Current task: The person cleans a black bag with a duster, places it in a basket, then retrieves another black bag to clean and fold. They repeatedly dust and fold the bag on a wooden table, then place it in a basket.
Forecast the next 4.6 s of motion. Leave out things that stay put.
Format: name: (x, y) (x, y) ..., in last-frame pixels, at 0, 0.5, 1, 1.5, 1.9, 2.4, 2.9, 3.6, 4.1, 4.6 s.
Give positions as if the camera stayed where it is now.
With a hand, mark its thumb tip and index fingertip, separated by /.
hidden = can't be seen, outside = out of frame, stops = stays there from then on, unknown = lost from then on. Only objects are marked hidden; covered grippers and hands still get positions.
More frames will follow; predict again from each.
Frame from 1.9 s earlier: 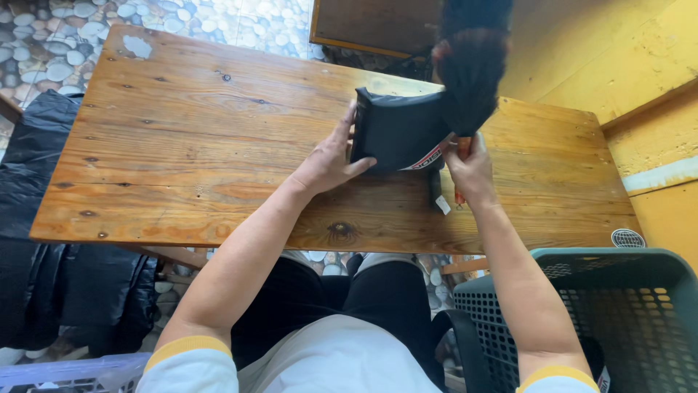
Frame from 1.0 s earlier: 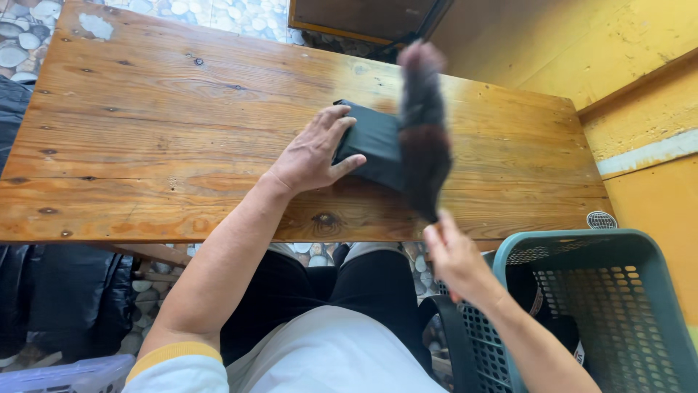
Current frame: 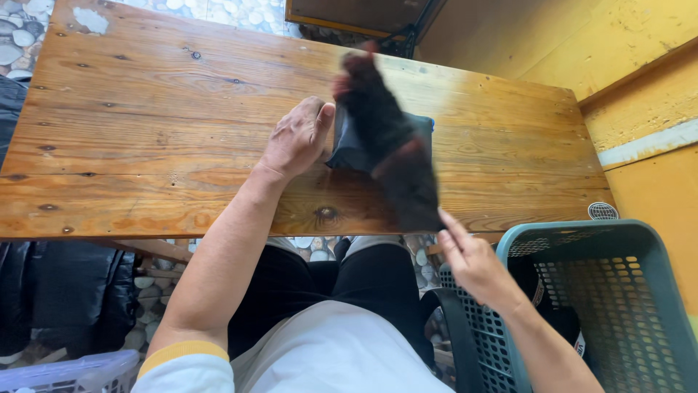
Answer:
small black zip pouch: (380, 142) (381, 144) (382, 130) (366, 127) (379, 111) (383, 118) (360, 112) (349, 93) (341, 112) (347, 112)
feather duster with orange handle: (398, 162) (458, 151) (447, 87) (443, 107) (518, 124) (430, 166) (380, 176) (471, 150) (504, 100) (522, 102)
left hand: (333, 108)/(327, 119) (341, 119)/(324, 135) (358, 131)/(344, 106) (346, 126)/(331, 90) (351, 135)/(335, 72) (351, 150)/(340, 92) (318, 120)/(307, 95) (320, 91)/(299, 81) (323, 99)/(288, 91) (326, 101)/(301, 96)
right hand: (448, 238)/(437, 216) (462, 201)/(456, 223) (432, 153)/(436, 138) (441, 184)/(435, 196) (520, 209)/(518, 212) (497, 239)/(487, 231) (430, 248)/(432, 236) (455, 225)/(446, 237) (515, 158)/(518, 147) (533, 158)/(551, 143)

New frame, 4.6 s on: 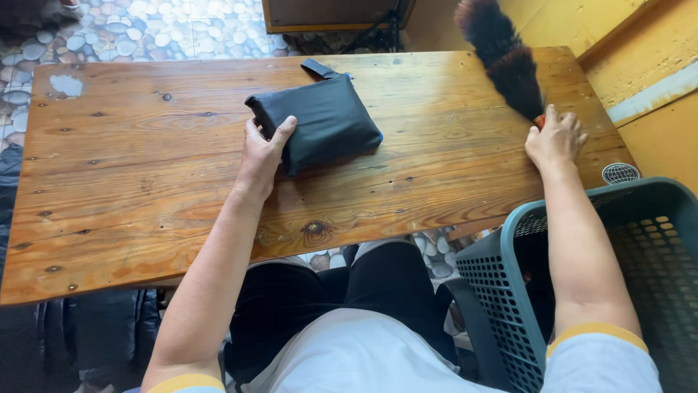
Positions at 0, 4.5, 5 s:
left hand: (291, 118)/(272, 115) outside (185, 289)/(145, 258)
right hand: (533, 128)/(550, 109) (200, 190)/(204, 183) (97, 239)/(87, 227)

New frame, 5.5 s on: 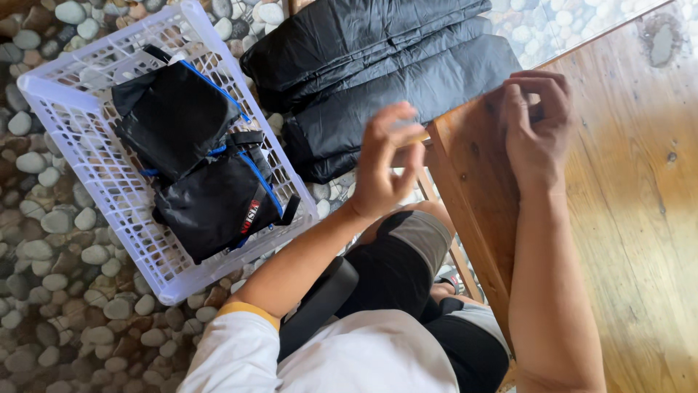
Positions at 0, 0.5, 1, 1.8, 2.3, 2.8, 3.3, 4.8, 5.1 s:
long folded black waterproof bag: (354, 38) (354, 38) (354, 38) (354, 38) (347, 36) (350, 39) (366, 29) outside outside
left hand: (415, 144)/(420, 130) (373, 137)/(374, 143) (349, 136)/(363, 148) (339, 68)/(345, 72) (326, 52)/(336, 59) (321, 61)/(339, 88) (315, 46)/(324, 59) outside outside
right hand: (517, 88)/(507, 94) (512, 90)/(505, 93) (516, 91)/(506, 92) (510, 87)/(499, 91) (507, 86)/(498, 90) (510, 85)/(499, 87) (512, 83)/(504, 88) outside outside

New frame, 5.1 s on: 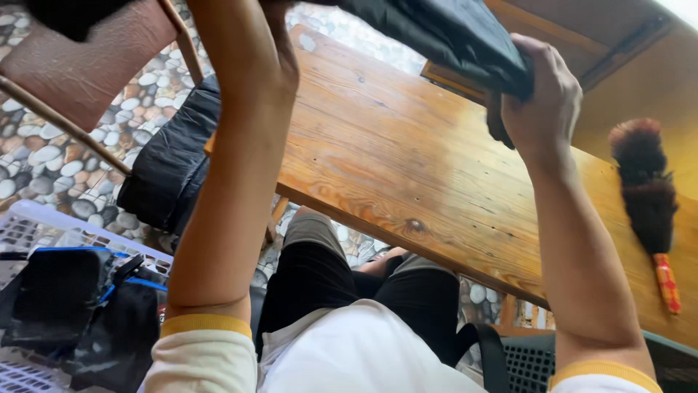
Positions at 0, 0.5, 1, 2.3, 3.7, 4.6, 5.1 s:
feather duster with orange handle: (649, 207) (649, 207) (649, 207) (381, 185) (575, 212) (455, 170) (392, 172)
long folded black waterproof bag: (398, 16) (452, 149) (468, 156) (471, 158) (471, 158) (478, 156) (475, 148)
left hand: (301, 3)/outside (379, 144)/(378, 162) (355, 144)/(355, 120) (326, 118)/(316, 97) (340, 140)/(352, 132) (367, 52)/(357, 39) (367, 60)/(349, 36)
right hand: (521, 84)/(514, 44) (533, 217)/(536, 181) (547, 232)/(552, 198) (436, 270)/(421, 253) (536, 263)/(537, 253) (468, 272)/(483, 244) (428, 268)/(425, 238)

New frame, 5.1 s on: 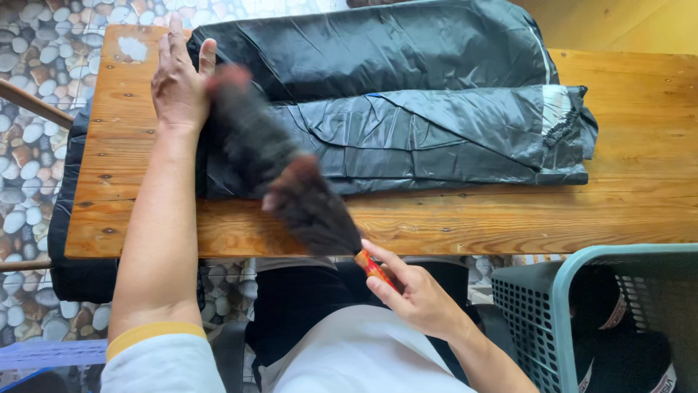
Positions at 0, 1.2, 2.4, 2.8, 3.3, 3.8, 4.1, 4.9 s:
feather duster with orange handle: (294, 186) (560, 127) (392, 144) (313, 175) (429, 140) (469, 120) (454, 129) (414, 131)
long folded black waterproof bag: (387, 109) (357, 106) (378, 109) (378, 109) (378, 109) (370, 112) (366, 106) (353, 90)
left hand: (212, 41)/(173, 15) (340, 59)/(329, 58) (310, 103)/(297, 61) (279, 150)/(277, 119) (297, 179)/(308, 140) (321, 136)/(329, 130) (305, 82)/(290, 70) (346, 112)/(352, 95)
right hand: (373, 284)/(363, 244) (497, 241)/(512, 212) (432, 249)/(432, 219) (384, 274)/(375, 237) (437, 239)/(440, 211) (472, 251)/(479, 214) (453, 273)/(464, 229) (447, 267)/(459, 229)

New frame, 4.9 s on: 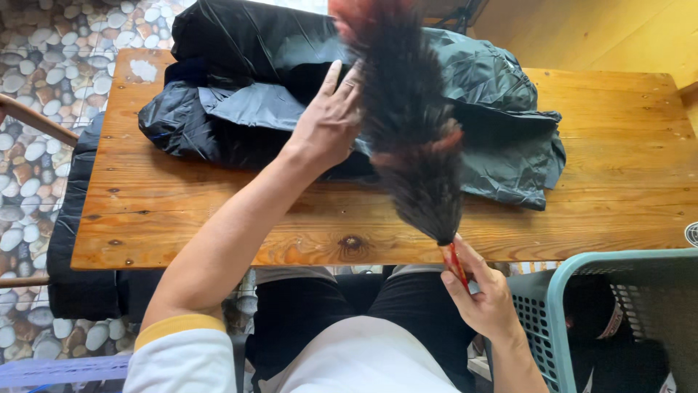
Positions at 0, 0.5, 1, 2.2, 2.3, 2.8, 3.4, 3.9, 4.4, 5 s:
feather duster with orange handle: (412, 147) (448, 148) (468, 139) (384, 163) (317, 192) (305, 192) (375, 164) (640, 180) (647, 187) (341, 188)
long folded black waterproof bag: (354, 109) (357, 104) (379, 142) (367, 140) (374, 141) (374, 141) (374, 141) (381, 141) (385, 138) (379, 136)
left hand: (347, 130)/(353, 114) (381, 107)/(373, 115) (399, 116)/(378, 95) (279, 128)/(267, 88) (270, 132)/(261, 94) (246, 101)/(240, 71) (246, 101)/(241, 72) (265, 113)/(255, 73) (293, 203)/(273, 186) (313, 202)/(314, 170)
right hand: (447, 277)/(457, 239) (468, 280)/(481, 240) (478, 263)/(492, 227) (404, 280)/(414, 240) (377, 295)/(373, 257) (364, 296)/(358, 257) (393, 283)/(397, 246) (544, 269)/(556, 244) (551, 296)/(573, 265) (398, 298)/(392, 262)

